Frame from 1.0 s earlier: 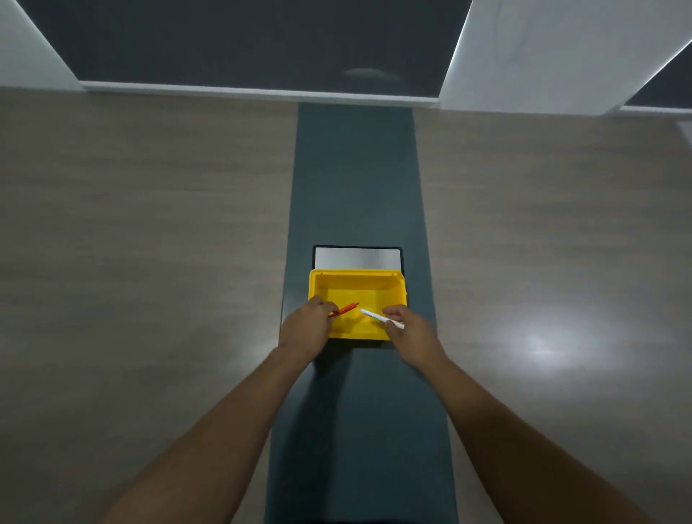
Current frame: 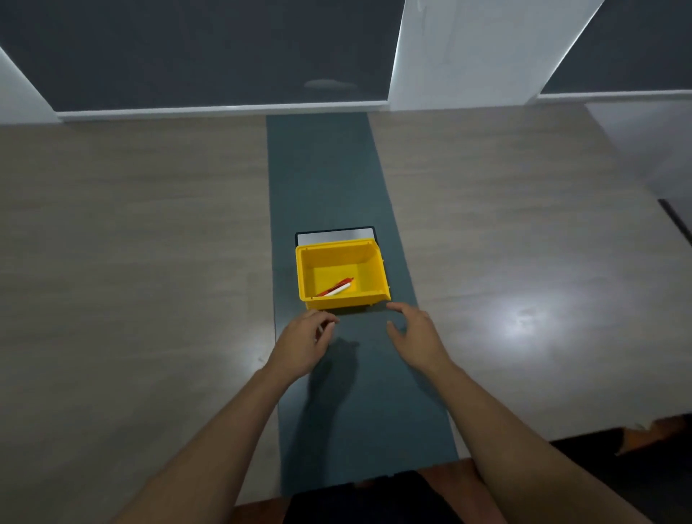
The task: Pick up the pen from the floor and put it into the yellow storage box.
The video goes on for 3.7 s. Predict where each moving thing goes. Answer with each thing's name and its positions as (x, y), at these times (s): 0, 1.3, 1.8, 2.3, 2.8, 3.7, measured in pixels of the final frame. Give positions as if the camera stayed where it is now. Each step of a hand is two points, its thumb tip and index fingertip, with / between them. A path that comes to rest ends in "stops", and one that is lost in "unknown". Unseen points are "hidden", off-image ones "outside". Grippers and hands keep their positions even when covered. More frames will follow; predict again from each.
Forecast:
left hand: (333, 323)/(337, 320) outside outside outside outside outside
right hand: (389, 324)/(388, 308) outside outside outside outside outside

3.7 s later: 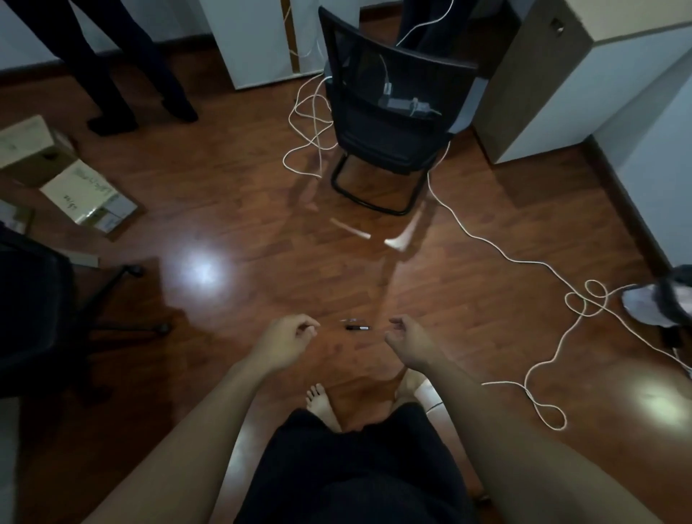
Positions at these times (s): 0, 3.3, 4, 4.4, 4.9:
black and silver marker: (357, 327) outside outside outside outside
thin clear pen: (353, 320) (78, 477) outside outside outside
left hand: (312, 327)/(318, 326) outside outside outside outside
right hand: (383, 334)/(392, 322) (145, 420)/(142, 417) outside outside outside

